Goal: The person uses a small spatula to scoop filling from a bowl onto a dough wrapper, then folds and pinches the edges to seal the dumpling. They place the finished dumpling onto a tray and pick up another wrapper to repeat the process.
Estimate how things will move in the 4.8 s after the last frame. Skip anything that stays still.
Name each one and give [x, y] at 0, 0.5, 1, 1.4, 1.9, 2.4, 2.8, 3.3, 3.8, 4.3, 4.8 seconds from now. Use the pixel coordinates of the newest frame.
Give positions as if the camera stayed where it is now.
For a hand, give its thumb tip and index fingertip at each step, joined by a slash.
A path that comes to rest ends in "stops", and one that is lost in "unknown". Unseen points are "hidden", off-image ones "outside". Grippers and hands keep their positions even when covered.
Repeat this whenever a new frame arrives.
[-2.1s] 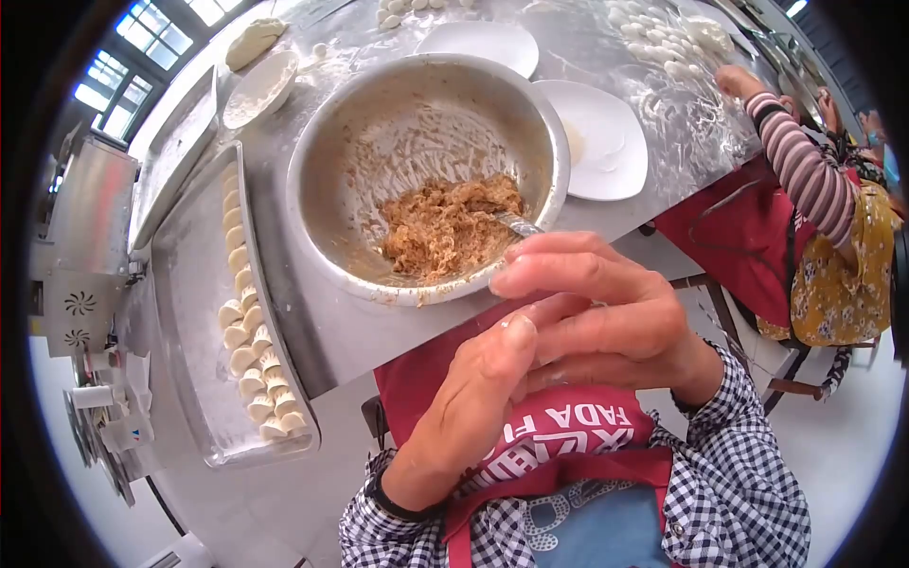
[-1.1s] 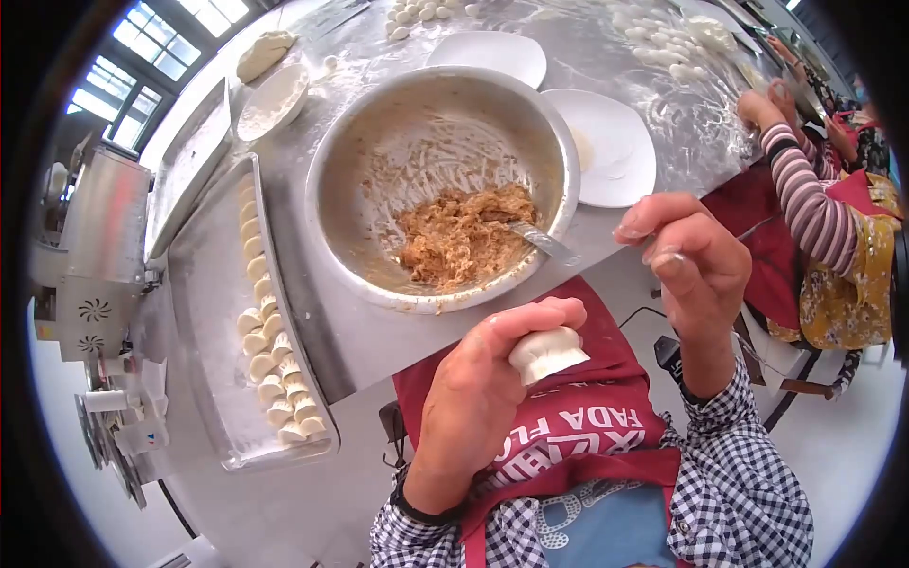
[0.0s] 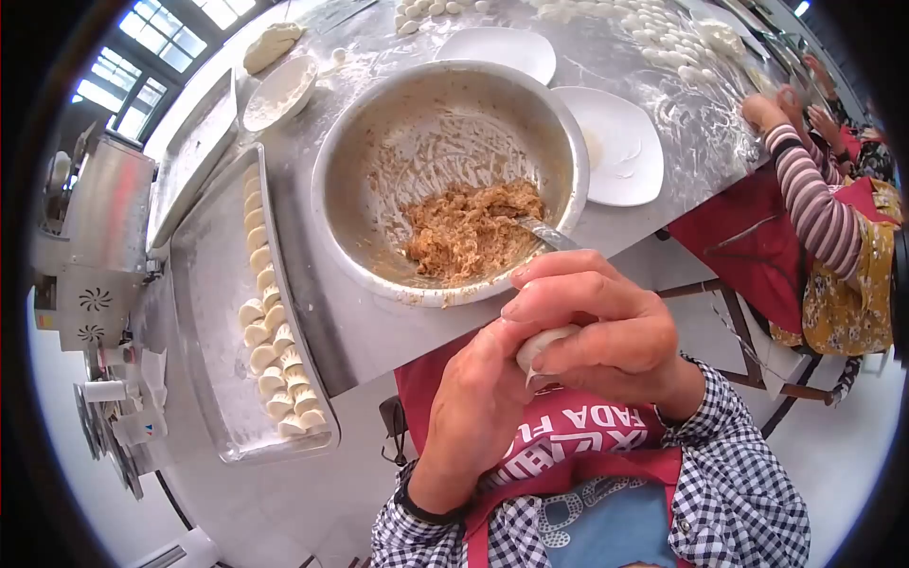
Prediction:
white pleated dumpling: [544, 351] [523, 353] [459, 391] [268, 469] [207, 306] [242, 291] stops
round dough wrapper / dumpling: [591, 149] [591, 149] [591, 149] [591, 149] [591, 149] [591, 149] [591, 149] [591, 149] [581, 151] [601, 140] [641, 155]
left hand: [483, 331]/[560, 304] [450, 328]/[525, 297] [416, 356]/[464, 311] [275, 460]/[272, 425] [210, 298]/[213, 286] [241, 285]/[248, 272] [244, 292]/[246, 272] [205, 370]/[203, 337] [357, 411]/[365, 371] [435, 380]/[448, 356] [496, 349]/[512, 323]
right hand: [540, 381]/[543, 356] [516, 375]/[516, 344] [474, 375]/[459, 344] [445, 449]/[417, 445] [447, 432]/[432, 427] [450, 412]/[435, 404] [508, 421]/[489, 409] [653, 151]/[646, 146] [574, 142]/[577, 142] [607, 136]/[604, 134] [646, 153]/[633, 140]

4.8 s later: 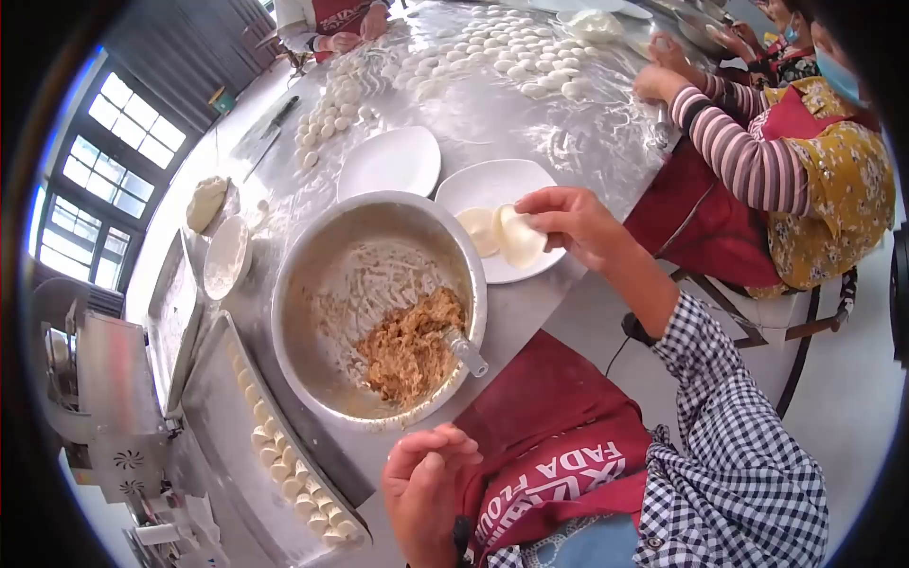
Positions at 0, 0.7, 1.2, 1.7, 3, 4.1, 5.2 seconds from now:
round dough wrapper / dumpling: [518, 237] [441, 453] [435, 463] [433, 459] [421, 470] [418, 458] [394, 473]
small metal spatula: [464, 351] [464, 351] [464, 351] [464, 351] [431, 332] [441, 343] [440, 469]
left hand: [433, 460]/[440, 437] [407, 441]/[414, 418] [426, 451]/[426, 424] [407, 452]/[404, 429] [419, 465]/[406, 443] [400, 456]/[405, 434] [363, 472]/[387, 441]
right hand: [531, 222]/[518, 213] [456, 433]/[428, 408] [442, 434]/[419, 416] [431, 461]/[405, 433] [427, 341]/[425, 336] [427, 334]/[419, 329] [487, 490]/[472, 485]

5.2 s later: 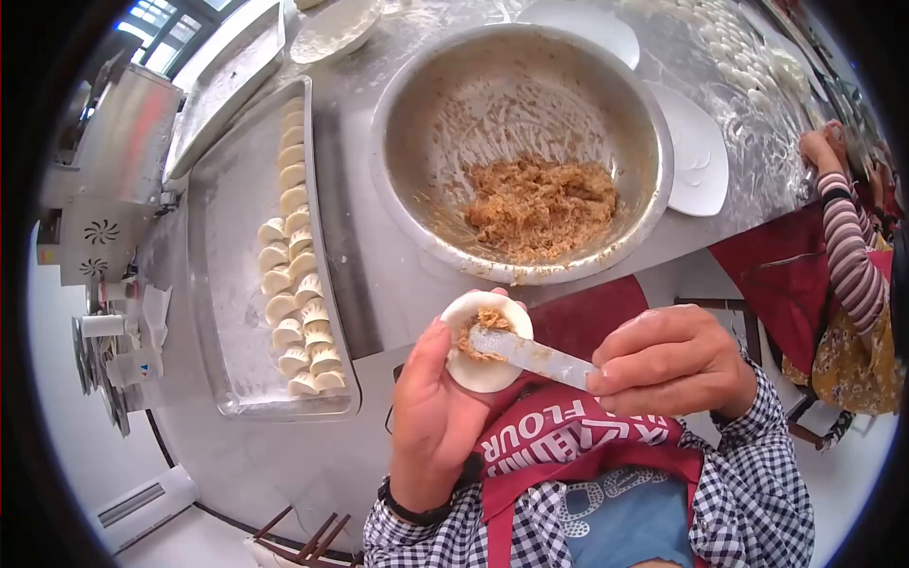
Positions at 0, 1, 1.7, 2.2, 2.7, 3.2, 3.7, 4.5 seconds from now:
round dough wrapper / dumpling: [486, 341] [505, 317] [504, 317] [502, 303] [494, 278] [495, 270] [503, 275] [515, 282]
small metal spatula: [540, 359] [604, 327] [625, 305] [598, 323] [638, 211] [644, 269] [629, 265] [613, 219]
left hand: [437, 323]/[488, 294] [450, 300]/[491, 263] [456, 300]/[491, 269] [457, 291]/[489, 255] [447, 266]/[477, 228] [450, 257]/[479, 216] unknown
right hand: [626, 409]/[618, 397] [679, 319]/[674, 300] [701, 300]/[694, 284] [655, 360]/[668, 352] [690, 250]/[701, 240] [715, 274]/[717, 256] [691, 277]/[696, 258] [638, 268]/[642, 244]

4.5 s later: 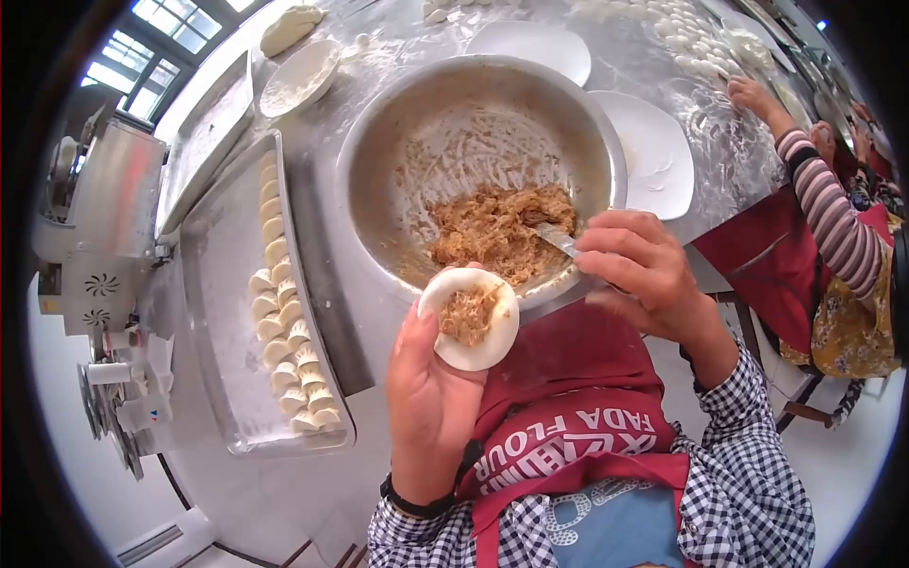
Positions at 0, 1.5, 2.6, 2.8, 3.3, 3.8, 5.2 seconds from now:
round dough wrapper / dumpling: [469, 318] [485, 361] [488, 367] [490, 367] [492, 369] [505, 370] [510, 366]
small metal spatula: [564, 243] [584, 255] stops
left hand: [421, 308]/[448, 268] [511, 379]/[493, 336] [515, 373]/[481, 316] [520, 371]/[485, 314] [513, 371]/[487, 319] [517, 376]/[496, 315] [523, 378]/[505, 313]
right hand: [594, 287]/[592, 264] [537, 338]/[540, 314] [513, 351]/[517, 321] [512, 354]/[522, 334] [512, 353]/[522, 332] [507, 359]/[516, 334] [518, 366]/[524, 348]

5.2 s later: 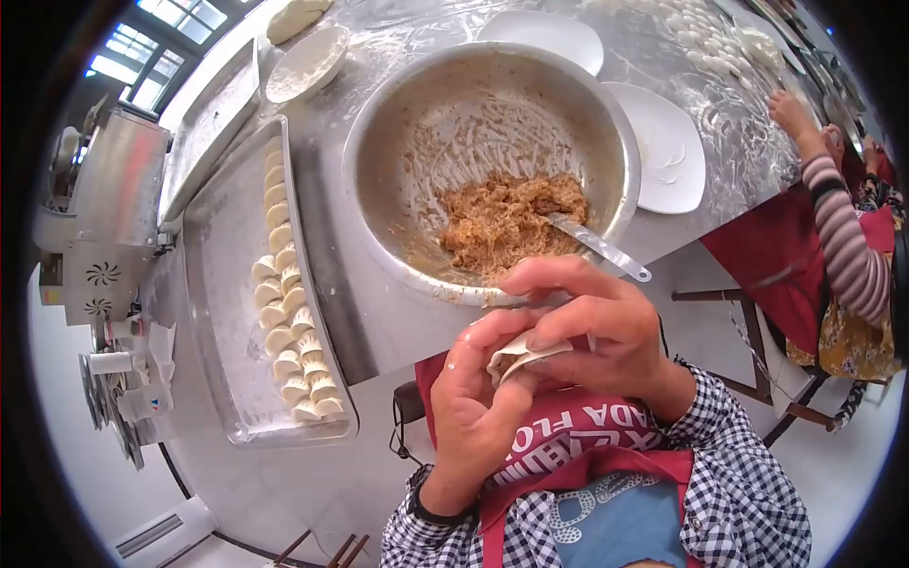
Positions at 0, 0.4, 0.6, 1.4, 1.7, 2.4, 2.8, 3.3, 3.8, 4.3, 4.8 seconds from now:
left hand: [534, 371]/[517, 302] [530, 369]/[524, 308] [532, 368]/[520, 301] [536, 361]/[529, 306] [536, 356]/[522, 299] [537, 359]/[520, 301] [527, 349]/[521, 305] [531, 354]/[514, 298] [528, 345]/[518, 300] [536, 348]/[520, 303] [537, 349]/[510, 293]
right hand: [530, 357]/[537, 339] [530, 362]/[537, 343] [530, 356]/[534, 331] [534, 352]/[538, 337] [535, 361]/[537, 340] [531, 345]/[535, 328] [531, 349]/[532, 331] [530, 348]/[537, 327] [533, 343]/[535, 325] stops

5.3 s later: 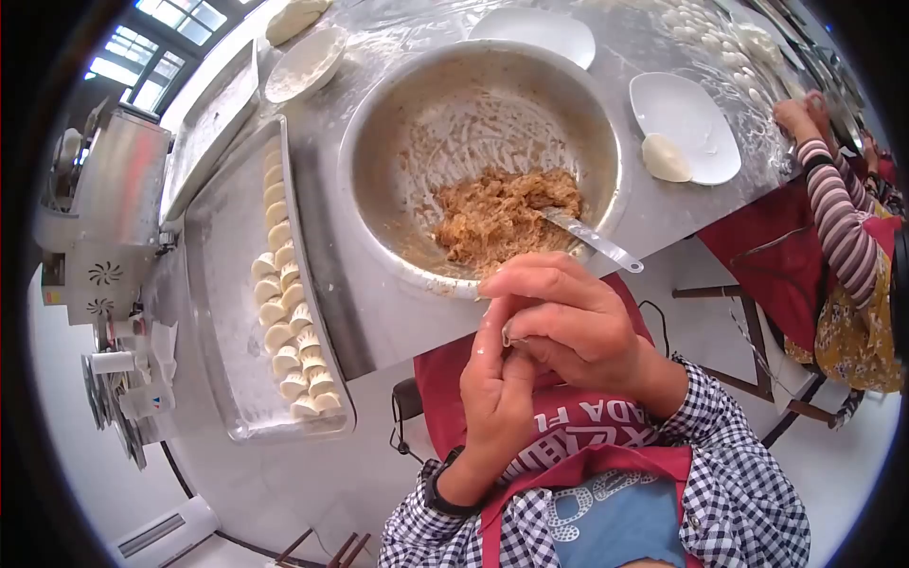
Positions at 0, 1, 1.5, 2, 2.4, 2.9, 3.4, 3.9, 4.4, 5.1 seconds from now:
round dough wrapper / dumpling: [510, 337] [541, 349] [544, 364] [545, 361] [552, 375] [557, 379] [525, 357] [534, 350] [530, 341] [515, 348]
left hand: [519, 345]/[501, 292] [502, 340]/[529, 300] [479, 330]/[534, 313] [474, 334]/[537, 309] [476, 341]/[540, 312] [483, 350]/[547, 316] [485, 344]/[542, 318] [506, 337]/[536, 305] [500, 335]/[533, 303] [479, 333]/[523, 295]
right hand: [519, 339]/[524, 323] [530, 334]/[534, 322] [533, 354]/[523, 334] [533, 348]/[542, 341] [531, 371]/[534, 349] [530, 377]/[528, 354] [533, 375]/[533, 355] [528, 370]/[523, 346] [529, 360]/[532, 336] [511, 374]/[510, 346]

